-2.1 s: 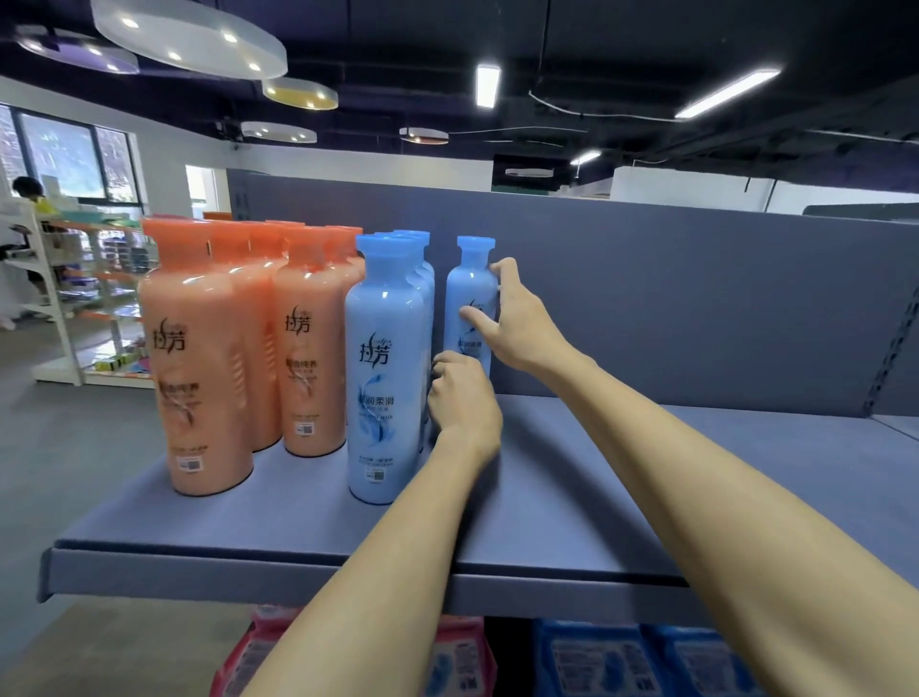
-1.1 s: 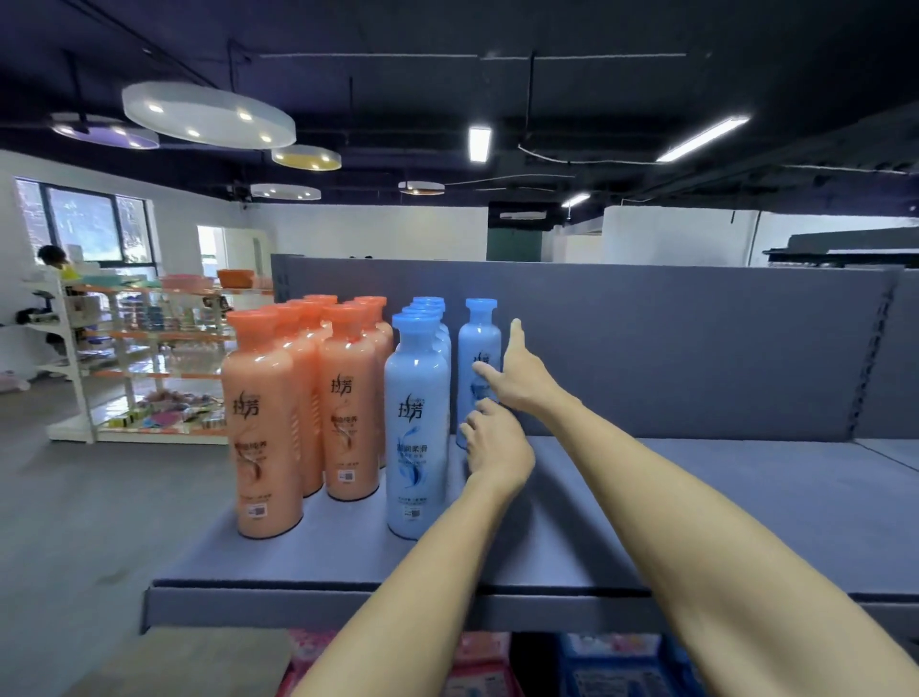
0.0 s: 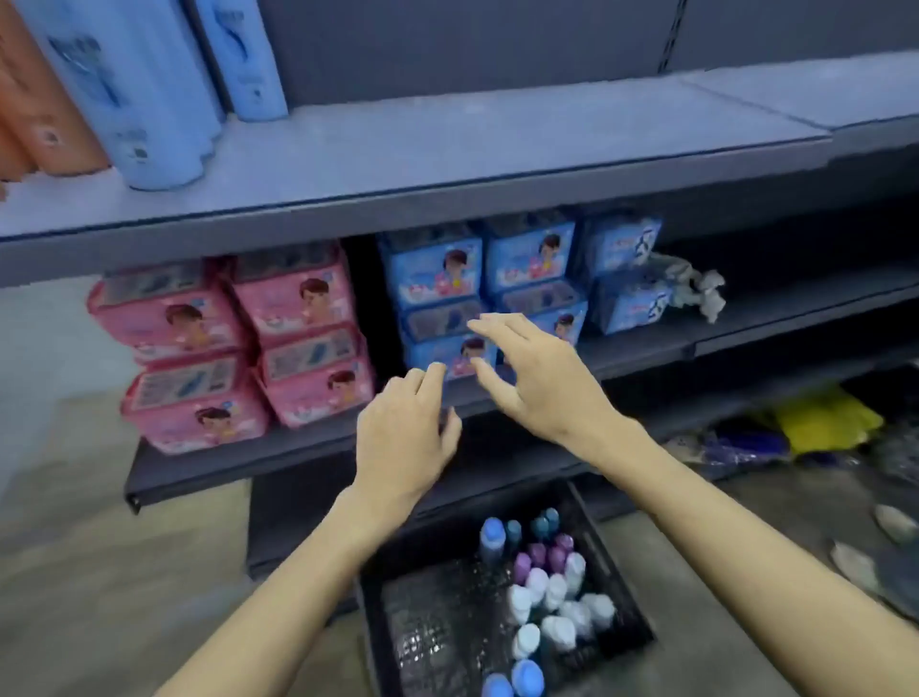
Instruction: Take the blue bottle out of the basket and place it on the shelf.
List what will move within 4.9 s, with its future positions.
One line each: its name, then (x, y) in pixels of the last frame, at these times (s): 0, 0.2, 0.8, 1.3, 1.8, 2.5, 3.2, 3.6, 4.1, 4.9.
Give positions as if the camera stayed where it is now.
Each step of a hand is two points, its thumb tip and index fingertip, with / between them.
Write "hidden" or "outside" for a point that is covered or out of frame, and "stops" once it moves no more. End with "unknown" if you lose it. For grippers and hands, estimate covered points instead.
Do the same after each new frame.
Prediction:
blue shampoo bottle: (492, 540) (492, 540) (487, 534) (479, 528) (467, 463) (420, 288) outside outside outside outside
left hand: (451, 413)/(438, 376) (474, 509)/(469, 478) (465, 584)/(467, 562) (465, 578)/(456, 553) (487, 502)/(468, 471) (458, 340)/(436, 297) (313, 79)/(223, 38) (301, 90)/(229, 64) (267, 90)/(195, 57) (235, 68)/(187, 47)
right hand: (476, 361)/(471, 324) (512, 461)/(509, 430) (495, 537)/(492, 526) (491, 525)/(490, 509) (468, 448)/(471, 427) (413, 291)/(448, 216) outside outside outside outside

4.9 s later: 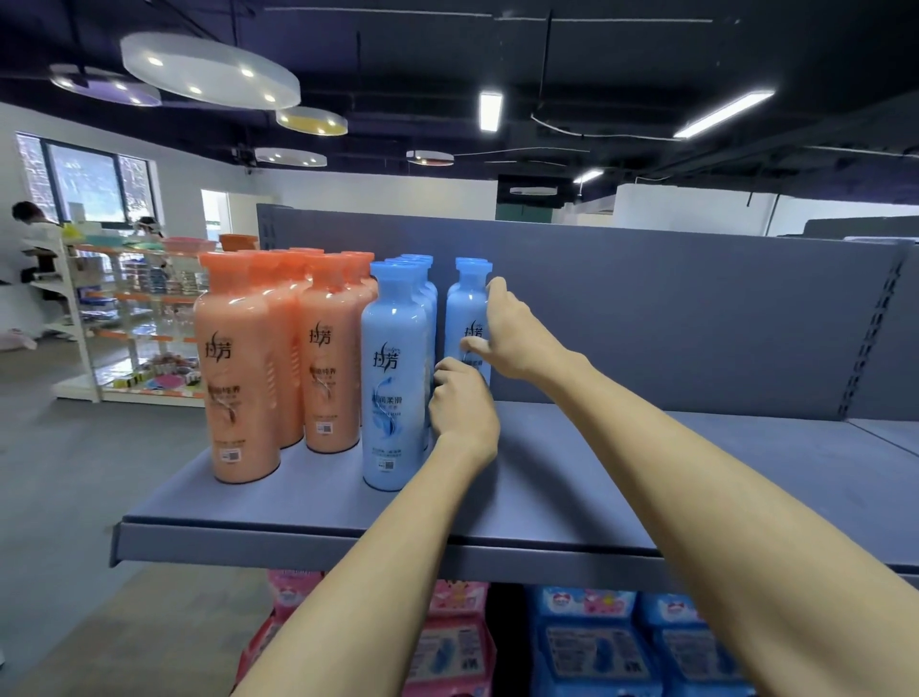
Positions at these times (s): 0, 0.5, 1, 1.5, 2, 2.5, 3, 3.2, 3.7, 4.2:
left hand: (463, 388)/(434, 371) (483, 425)/(447, 379) (507, 433)/(485, 405) (601, 604)/(572, 566) outside outside outside outside outside outside
right hand: (463, 340)/(487, 311) (468, 347)/(497, 297) (528, 375)/(541, 318) (624, 522)/(629, 432) outside outside outside outside outside (611, 691)/(635, 563)

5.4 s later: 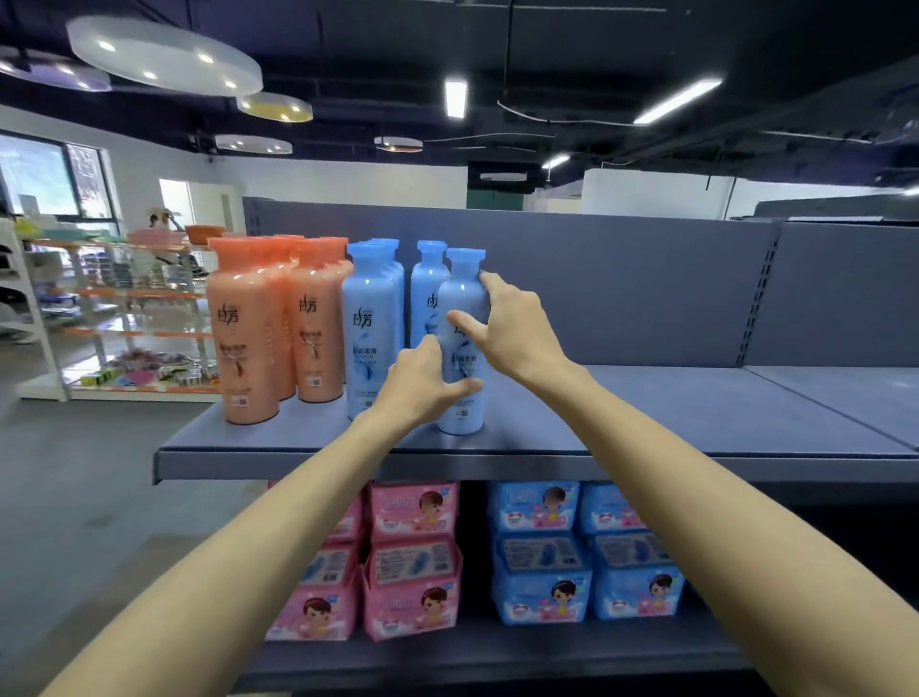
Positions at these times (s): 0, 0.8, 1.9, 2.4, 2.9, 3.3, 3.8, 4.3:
blue shampoo bottle: (462, 342) (437, 323) (432, 320) stops
left hand: (483, 379)/(438, 371) (451, 364)/(418, 355) (439, 372)/(408, 353) (447, 411)/(432, 373) (484, 649)/(488, 597) outside outside outside
right hand: (454, 310)/(480, 276) (429, 298)/(456, 280) (421, 300)/(448, 282) (437, 351)/(460, 316) (524, 589)/(528, 546) outside outside outside

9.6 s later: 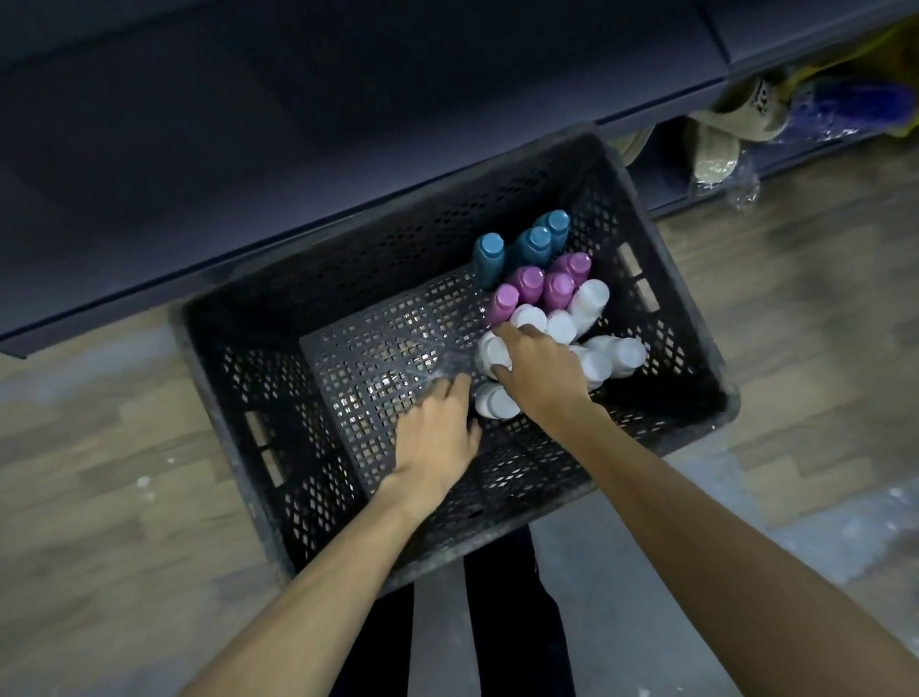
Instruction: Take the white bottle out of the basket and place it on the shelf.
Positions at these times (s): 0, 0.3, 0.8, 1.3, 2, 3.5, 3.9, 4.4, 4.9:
white bottle: (492, 354) (488, 351) (424, 235) hidden hidden hidden hidden hidden hidden
left hand: (473, 420)/(464, 377) (468, 420)/(461, 377) (450, 331)/(405, 261) unknown
right hand: (500, 358)/(499, 329) (499, 358)/(498, 332) (410, 236)/(487, 191) unknown

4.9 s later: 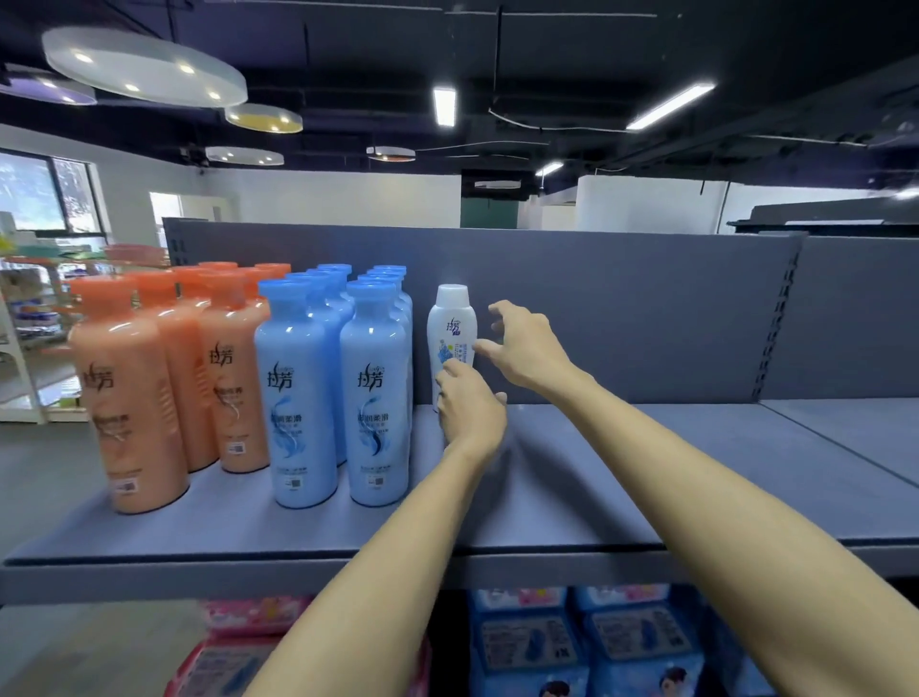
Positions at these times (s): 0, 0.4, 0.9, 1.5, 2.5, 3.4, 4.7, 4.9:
white bottle: outside outside outside outside outside (554, 482) (458, 353) (455, 351)
left hand: (499, 394)/(457, 371) (538, 479)/(489, 417) outside outside outside (559, 494)/(511, 476) (464, 383)/(432, 374) (463, 381)/(431, 372)
right hand: (474, 345)/(493, 311) (534, 429)/(544, 379) outside outside outside (559, 410)/(554, 346) (465, 349)/(459, 292) (464, 346)/(456, 291)

